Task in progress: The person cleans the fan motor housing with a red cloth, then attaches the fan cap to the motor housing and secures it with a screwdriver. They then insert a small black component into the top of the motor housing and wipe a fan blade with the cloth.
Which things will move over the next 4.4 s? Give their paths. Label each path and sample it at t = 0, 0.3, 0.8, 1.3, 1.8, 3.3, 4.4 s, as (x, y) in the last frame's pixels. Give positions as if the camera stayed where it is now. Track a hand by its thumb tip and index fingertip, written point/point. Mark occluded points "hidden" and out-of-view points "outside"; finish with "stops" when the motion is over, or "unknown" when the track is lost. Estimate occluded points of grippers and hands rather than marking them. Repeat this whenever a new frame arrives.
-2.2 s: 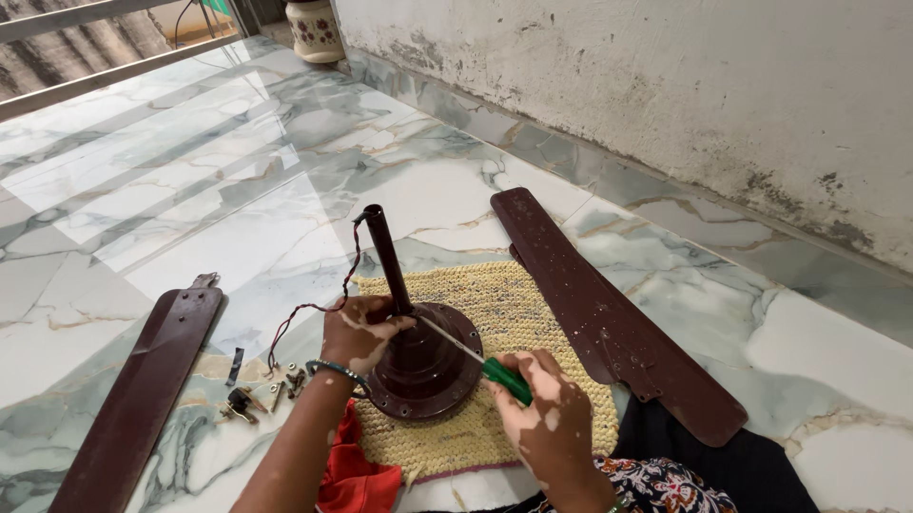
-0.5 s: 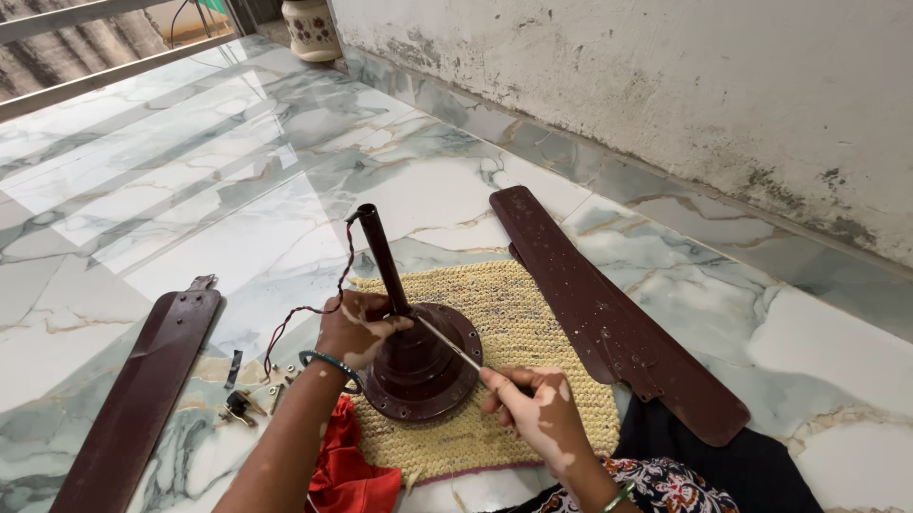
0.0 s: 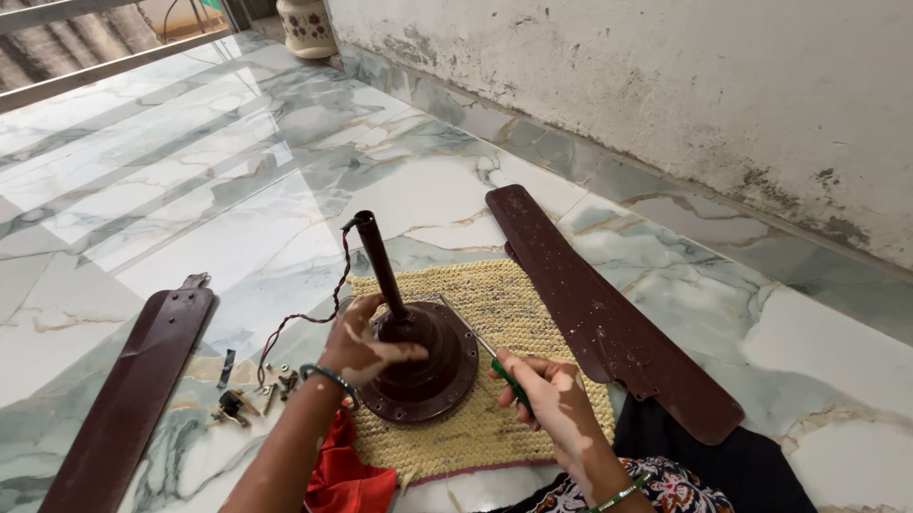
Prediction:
green-handled screwdriver: (492, 358) (492, 357) (492, 357) (497, 353) (498, 353) (482, 362) (479, 371)
left hand: (425, 355)/(383, 299) (423, 372)/(392, 306) (423, 364)/(387, 303) (428, 367)/(382, 313) (426, 368)/(378, 313) (399, 330)/(380, 313) (408, 332)/(380, 312)
right hand: (501, 354)/(491, 378) (500, 354)/(490, 379) (500, 353)/(490, 378) (502, 352)/(492, 376) (502, 351)/(491, 375) (486, 374)/(496, 376) (476, 384)/(494, 381)

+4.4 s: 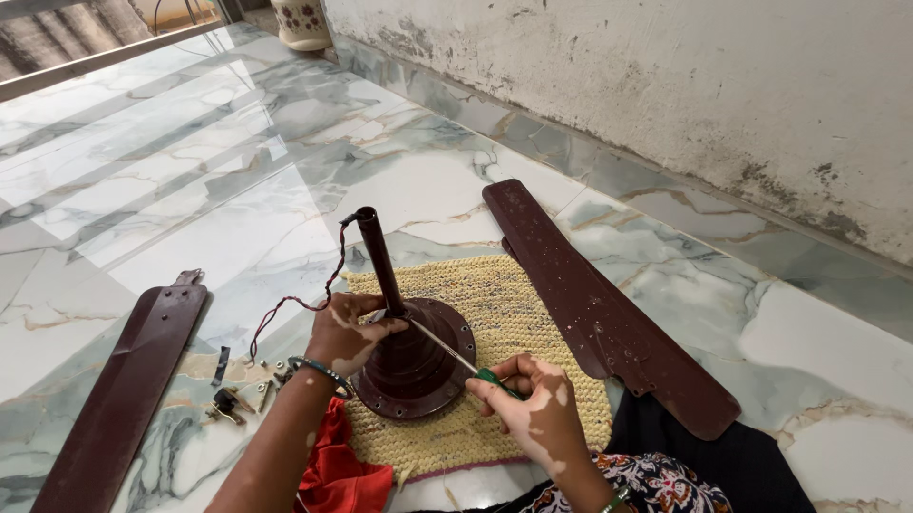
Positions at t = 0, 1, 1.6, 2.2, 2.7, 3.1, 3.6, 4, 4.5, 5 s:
maroon fan motor housing with rod and wire: (411, 353) (414, 347) (409, 349) (403, 351) (400, 351) (407, 349) (404, 341) (382, 318) (373, 320) (366, 310)
green-handled screwdriver: (476, 370) (533, 351) stops
left hand: (406, 328)/(378, 308) (403, 358)/(374, 309) (399, 361)/(366, 317) (368, 364)/(350, 321) (400, 285)/(399, 267) (398, 273)/(404, 262) (362, 237)/(377, 247) (309, 154)/(330, 196) (299, 145)/(318, 185) (285, 152)/(301, 176)
right hand: (473, 382)/(492, 379) (532, 371)/(537, 341) (437, 375)/(443, 341) (382, 291)/(376, 273) (451, 315)/(465, 297) (451, 359)/(456, 366) (454, 352)/(452, 356) (443, 338)/(437, 353) (479, 306)/(464, 311) (425, 386)/(431, 371)

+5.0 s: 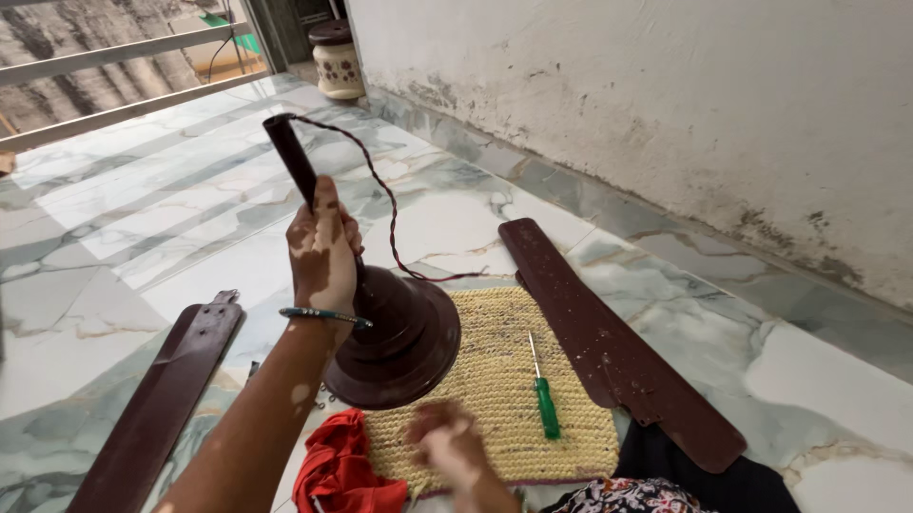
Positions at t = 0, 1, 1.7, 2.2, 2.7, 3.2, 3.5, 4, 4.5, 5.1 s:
maroon fan motor housing with rod and wire: (388, 331) (420, 376) (434, 377) (435, 373) stops
small black tape strip: (253, 372) (253, 372) (253, 372) (253, 372) (253, 372) (253, 372) (253, 372) (253, 372) (253, 372) (235, 383)
left hand: (331, 192)/(341, 212) (393, 254)/(396, 286) (427, 280)/(431, 296) (416, 369)/(407, 326) (245, 422)/(295, 391) (195, 412)/(204, 397) (177, 410)/(194, 395) (163, 417)/(168, 409) (151, 412)/(161, 404) (147, 405)/(156, 398)
right hand: (437, 405)/(441, 393) (460, 400)/(458, 400) (485, 396)/(489, 391) (476, 408)/(474, 362) (453, 404)/(433, 404) (386, 428)/(374, 424) (351, 437)/(340, 441) (232, 426)/(236, 420) (220, 401)/(215, 401) (200, 403)/(214, 399)

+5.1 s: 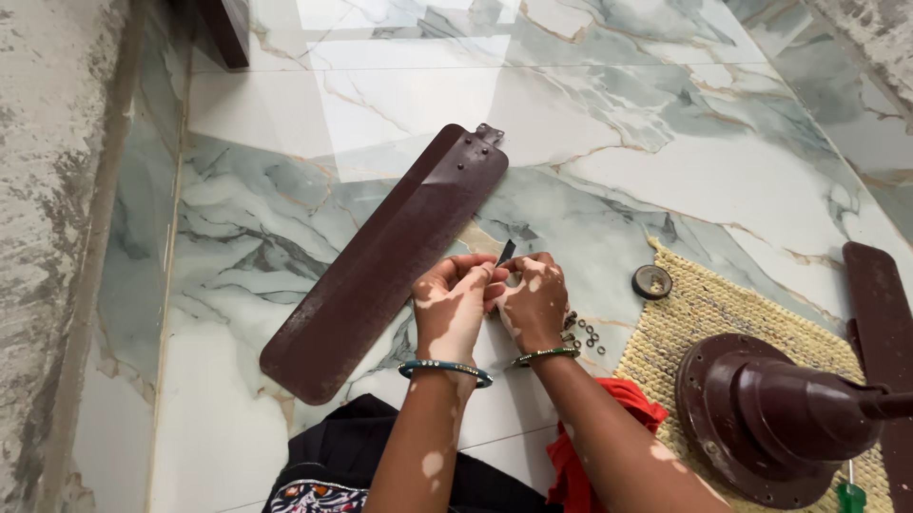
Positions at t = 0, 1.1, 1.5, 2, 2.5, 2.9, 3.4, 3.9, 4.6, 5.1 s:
small black tape strip: (505, 255) (538, 289) (589, 343) (619, 351) (859, 415) outside outside outside outside outside
left hand: (485, 265)/(494, 261) (496, 259)/(537, 282) (567, 342)/(584, 336) (574, 358)/(573, 342) (553, 340)/(527, 367) (647, 354)/(648, 374) (904, 429)/(901, 419) outside outside outside
right hand: (494, 271)/(502, 273) (585, 281)/(581, 291) (625, 365)/(620, 361) (700, 385)/(689, 381) outside outside outside outside outside outside

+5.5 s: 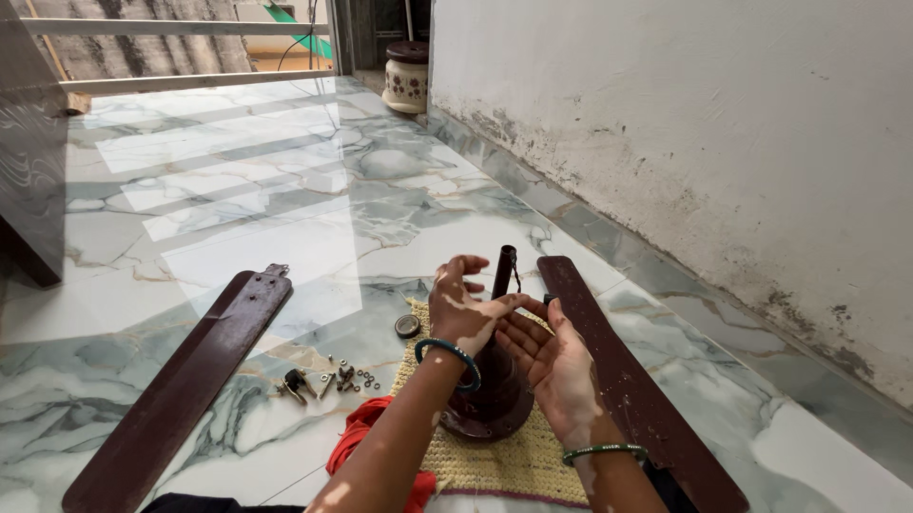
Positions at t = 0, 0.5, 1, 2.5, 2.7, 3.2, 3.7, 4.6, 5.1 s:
small black tape strip: (549, 301) (544, 304) (531, 307) (554, 282) (574, 272) (579, 268) (538, 277) (529, 276) (517, 277)
left hand: (520, 300)/(482, 267) (516, 289)/(499, 267) (514, 286)/(500, 273) (487, 311)/(484, 308) (481, 312)/(493, 295) (497, 315)/(507, 300) (507, 297)/(500, 296) (499, 296)/(493, 277) (499, 294)/(493, 279)
right hand: (561, 301)/(519, 302) (550, 308)/(526, 306) (541, 312)/(558, 299) (575, 284)/(571, 280) (597, 278)/(585, 279) (588, 274)/(560, 273) (550, 283)/(539, 275) (542, 280)/(536, 272) (528, 285)/(525, 270)

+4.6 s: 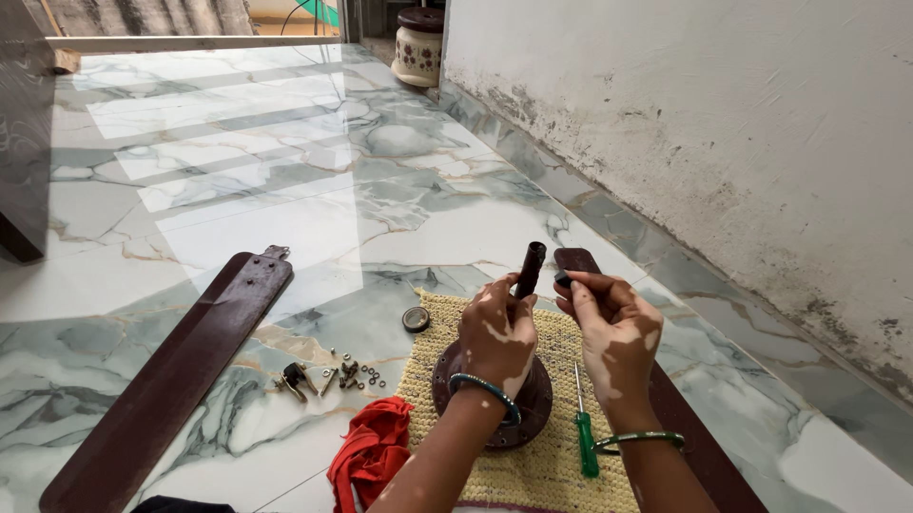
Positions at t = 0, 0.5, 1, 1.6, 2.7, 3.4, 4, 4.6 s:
small black tape strip: (562, 281) (549, 282) (542, 283) (539, 284) (542, 285) (547, 279) (547, 287) (544, 290)
right hand: (577, 286)/(570, 276) (563, 291)/(559, 275) (553, 299)/(551, 285) (523, 305)/(557, 292) (553, 283)/(571, 255) (552, 274)/(569, 259) (549, 273)/(555, 263) (554, 294)/(533, 252)

